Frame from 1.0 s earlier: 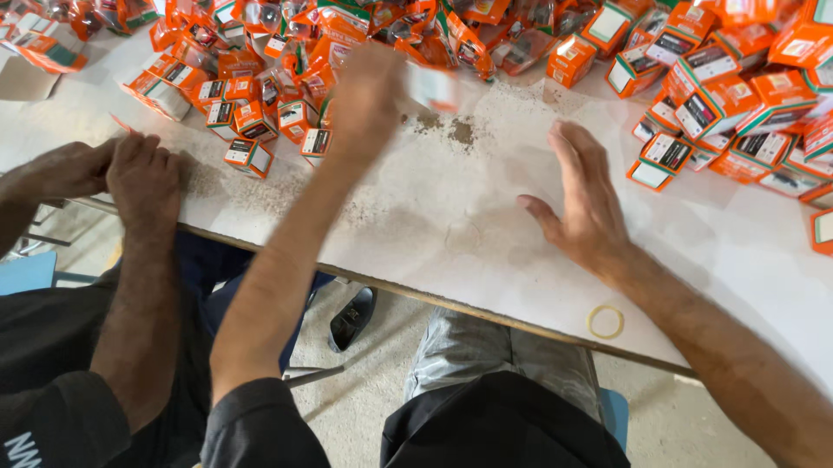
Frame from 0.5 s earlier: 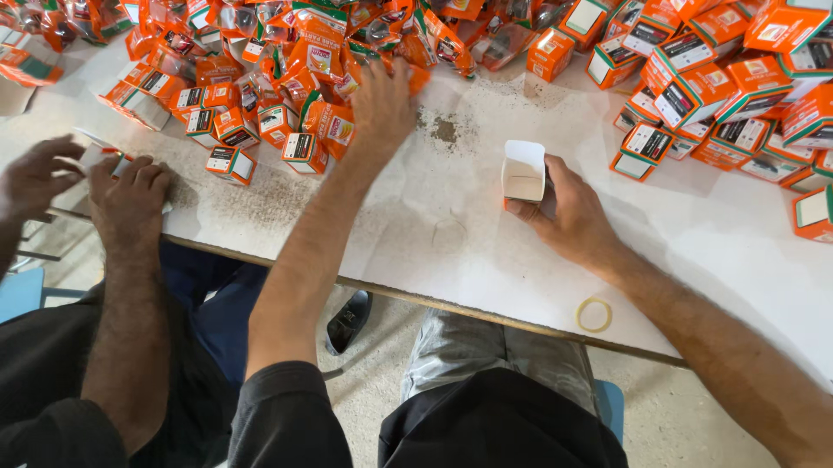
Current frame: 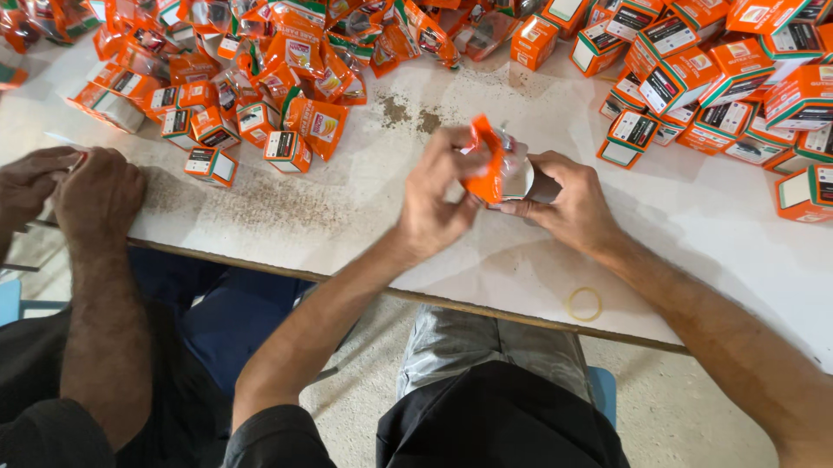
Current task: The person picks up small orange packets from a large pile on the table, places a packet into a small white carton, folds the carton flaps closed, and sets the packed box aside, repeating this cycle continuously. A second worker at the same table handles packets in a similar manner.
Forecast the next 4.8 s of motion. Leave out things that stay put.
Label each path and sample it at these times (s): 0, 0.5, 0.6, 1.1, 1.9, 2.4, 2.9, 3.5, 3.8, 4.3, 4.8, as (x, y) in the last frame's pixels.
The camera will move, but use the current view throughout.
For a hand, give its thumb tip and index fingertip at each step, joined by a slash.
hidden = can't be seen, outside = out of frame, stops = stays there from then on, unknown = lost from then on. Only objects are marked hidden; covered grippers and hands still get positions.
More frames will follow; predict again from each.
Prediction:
small orange and white carton: (518, 179) (505, 172) (508, 172) (498, 173) (508, 181) (497, 184) (500, 179) (543, 74) stops
orange plastic packet: (492, 162) (503, 171) (511, 169) (496, 180) hidden hidden hidden hidden hidden hidden hidden
small orange and white carton: (258, 124) (258, 124) (258, 124) (258, 124) (258, 124) (258, 124) (258, 124) (258, 124) (287, 153) (387, 156) (396, 158)
small orange and white carton: (288, 151) (288, 151) (288, 151) (288, 151) (288, 151) (288, 151) (288, 151) (288, 151) (318, 184) (423, 188) hidden
small orange and white carton: (211, 166) (211, 166) (211, 166) (211, 166) (211, 166) (211, 166) hidden hidden hidden (450, 223) (516, 166)
left hand: (486, 184)/(482, 161) (498, 179)/(503, 165) (503, 170)/(509, 152) (493, 162)/(502, 153) (490, 176)/(508, 161) (490, 199)/(503, 178) (489, 215)/(509, 188) (286, 123)/(239, 96) (327, 169)/(266, 136) (400, 190)/(384, 148) (405, 181)/(387, 133)
right hand: (505, 209)/(517, 169) (498, 211)/(509, 162) (499, 210)/(510, 162) (499, 210)/(512, 163) (497, 209)/(521, 175) (496, 210)/(532, 164) (505, 209)/(515, 194) (524, 172)/(553, 112) (506, 190)/(529, 129) (444, 260)/(421, 193) (500, 176)/(517, 124)

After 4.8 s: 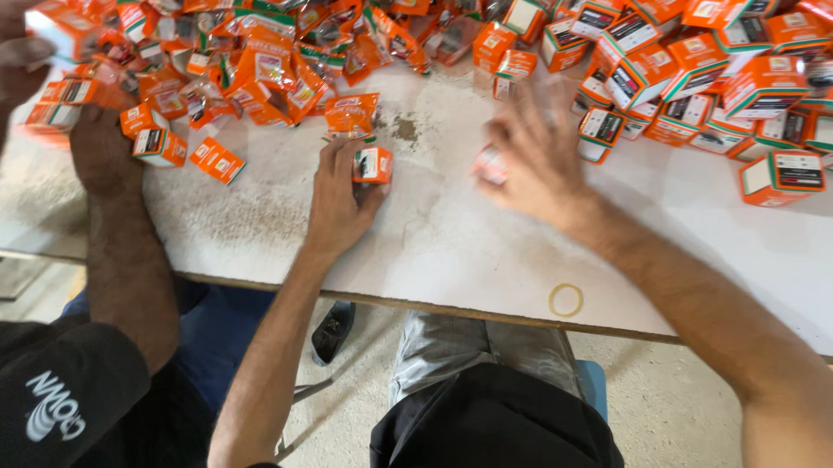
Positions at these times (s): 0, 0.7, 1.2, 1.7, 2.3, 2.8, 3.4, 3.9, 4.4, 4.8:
small orange and white carton: (372, 165) (377, 166) (377, 176) (448, 182) (506, 180) (499, 186) (487, 189) (485, 194) (486, 194) (488, 200)
orange plastic packet: (351, 116) (351, 116) (351, 116) (351, 116) (442, 164) (472, 188) (467, 196) (480, 205) (484, 199) hidden
left hand: (384, 187)/(363, 141) (384, 191)/(362, 144) (377, 197)/(357, 158) (447, 219)/(459, 201) (441, 165)/(447, 135) (490, 211)/(490, 172) (478, 194)/(464, 158) (482, 185)/(484, 178) (472, 184)/(478, 183) (479, 207)/(491, 179)
right hand: (477, 178)/(489, 126) (516, 108)/(545, 35) (547, 71)/(539, 19) (464, 225)/(460, 159) (503, 214)/(512, 164) (495, 227)/(509, 184) (490, 228)/(505, 184) (493, 223)/(495, 180) (492, 224)/(495, 192) (491, 221)/(509, 185)

